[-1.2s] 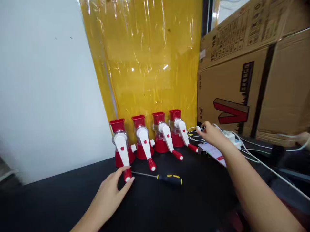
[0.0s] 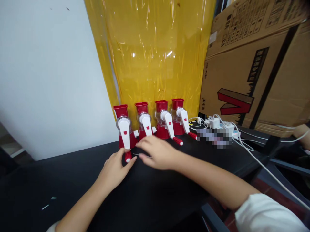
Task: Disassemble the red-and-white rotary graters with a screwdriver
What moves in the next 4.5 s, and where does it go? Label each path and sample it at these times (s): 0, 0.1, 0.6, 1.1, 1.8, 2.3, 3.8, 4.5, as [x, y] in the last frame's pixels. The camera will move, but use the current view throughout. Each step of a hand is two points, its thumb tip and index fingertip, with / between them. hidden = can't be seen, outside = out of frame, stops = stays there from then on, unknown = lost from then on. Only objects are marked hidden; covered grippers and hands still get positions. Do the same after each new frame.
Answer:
left hand: [135, 158]/[131, 154] [134, 158]/[131, 154] [141, 163]/[138, 149] [142, 163]/[138, 149] [142, 164]/[138, 150] [142, 165]/[138, 149] [142, 166]/[138, 150] [130, 146]/[120, 134]
right hand: [142, 156]/[138, 148] [139, 171]/[135, 159] [146, 162]/[144, 156] [156, 152]/[152, 136] [155, 144]/[157, 137] [151, 150]/[153, 144] stops

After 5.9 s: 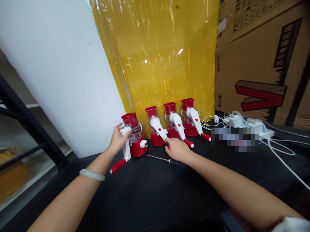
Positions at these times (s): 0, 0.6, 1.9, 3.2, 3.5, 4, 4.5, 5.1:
red grater base: [138, 148] [128, 158] [145, 174] [143, 178] stops
red food pusher: [130, 119] [125, 122] [139, 133] [142, 110] [142, 114] [137, 119] [136, 132] [138, 135]
white crank with red grip: [126, 148] [111, 160] [119, 166] [116, 157] stops
metal grating drum: [135, 130] [128, 135] [142, 150] [136, 150] stops
clear plastic grater housing: [135, 131] [127, 137] [142, 150] [138, 150] stops
left hand: [131, 130]/[122, 123] [119, 136]/[110, 122] [130, 153]/[132, 137] [105, 150]/[116, 145] [130, 121]/[128, 107] [137, 125]/[131, 124] [134, 136]/[130, 137] [137, 138]/[132, 139]
right hand: [167, 146]/[166, 143] [163, 151]/[165, 145] [158, 136]/[158, 131] [140, 106]/[143, 98] [137, 116]/[142, 106] [134, 120]/[137, 113] [142, 113]/[142, 106] [141, 115]/[140, 108]

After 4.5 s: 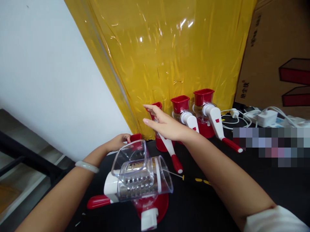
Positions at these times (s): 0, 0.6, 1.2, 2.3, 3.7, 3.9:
red food pusher: [136, 139] [139, 139] [138, 141] [139, 141] [121, 167] [121, 167]
white crank with red grip: [110, 190] [110, 190] [110, 190] [110, 190] [104, 210] [108, 210]
left hand: [135, 143]/[130, 145] [139, 143]/[132, 143] [134, 143]/[134, 140] [138, 143]/[136, 142] [118, 176]/[120, 181] [116, 175]/[120, 181]
right hand: [143, 120]/[142, 106] [142, 122]/[140, 109] [144, 123]/[139, 110] [146, 122]/[141, 110] [148, 203]/[151, 192] [151, 200]/[155, 194]

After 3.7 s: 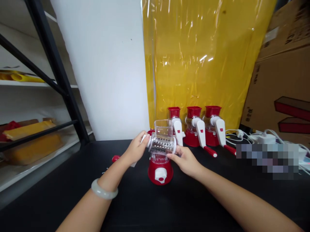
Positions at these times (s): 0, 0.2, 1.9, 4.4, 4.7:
white crank with red grip: [136, 153] [137, 156] [122, 147] [123, 176] [123, 177]
left hand: [149, 136]/[147, 143] [148, 136]/[146, 143] [133, 120]/[132, 136] [141, 157]/[138, 155] [141, 152]/[141, 151]

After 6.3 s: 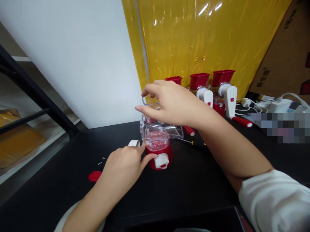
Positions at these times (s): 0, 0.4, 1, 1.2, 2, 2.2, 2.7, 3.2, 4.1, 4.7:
red grater base: [159, 157] [159, 156] [160, 155] [159, 155] [159, 155] [160, 154] [159, 151] [147, 137] [102, 132] [104, 127]
clear plastic grater housing: [158, 127] [159, 128] [161, 126] [161, 127] [161, 121] [168, 116] [239, 106] [218, 117] [201, 118] [198, 117]
left hand: [154, 154]/[144, 151] [155, 153]/[143, 162] [156, 153]/[139, 165] [156, 153]/[141, 166] [156, 153]/[144, 162] [153, 152]/[147, 147] [157, 152]/[151, 126] [140, 132]/[132, 114] [106, 126]/[90, 123] [108, 121]/[95, 120]
right hand: [139, 108]/[145, 100] [140, 108]/[144, 99] [143, 111]/[142, 100] [146, 111]/[139, 101] [158, 102]/[141, 81] [166, 94]/[150, 72] [245, 81]/[222, 42] [217, 99]/[194, 78] [203, 107]/[186, 95] [200, 108]/[186, 100]

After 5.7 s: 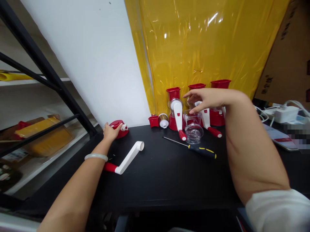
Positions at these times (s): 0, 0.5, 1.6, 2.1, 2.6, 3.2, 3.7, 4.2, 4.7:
white crank with red grip: [129, 158] [127, 163] [133, 149] [138, 148] [139, 143] [136, 142] [136, 142] [141, 143] [139, 156]
black and yellow screwdriver: [195, 149] [194, 149] [202, 139] [202, 139] [202, 143] [202, 143] [202, 142] [200, 141] [196, 141]
left hand: [123, 124]/[107, 123] [143, 153]/[141, 143] [140, 137]/[135, 129] [145, 141]/[139, 130] [147, 140]/[136, 132] [146, 141]/[135, 135] [145, 140]/[134, 135] [149, 146]/[145, 132] [144, 135]/[148, 134]
right hand: [192, 113]/[182, 99] [198, 149]/[203, 147] [196, 141]/[196, 133] [196, 142]/[197, 134] [197, 145]/[196, 137] [198, 145]/[196, 138] [197, 145]/[198, 136] [199, 126]/[196, 137] [196, 129]/[197, 139]

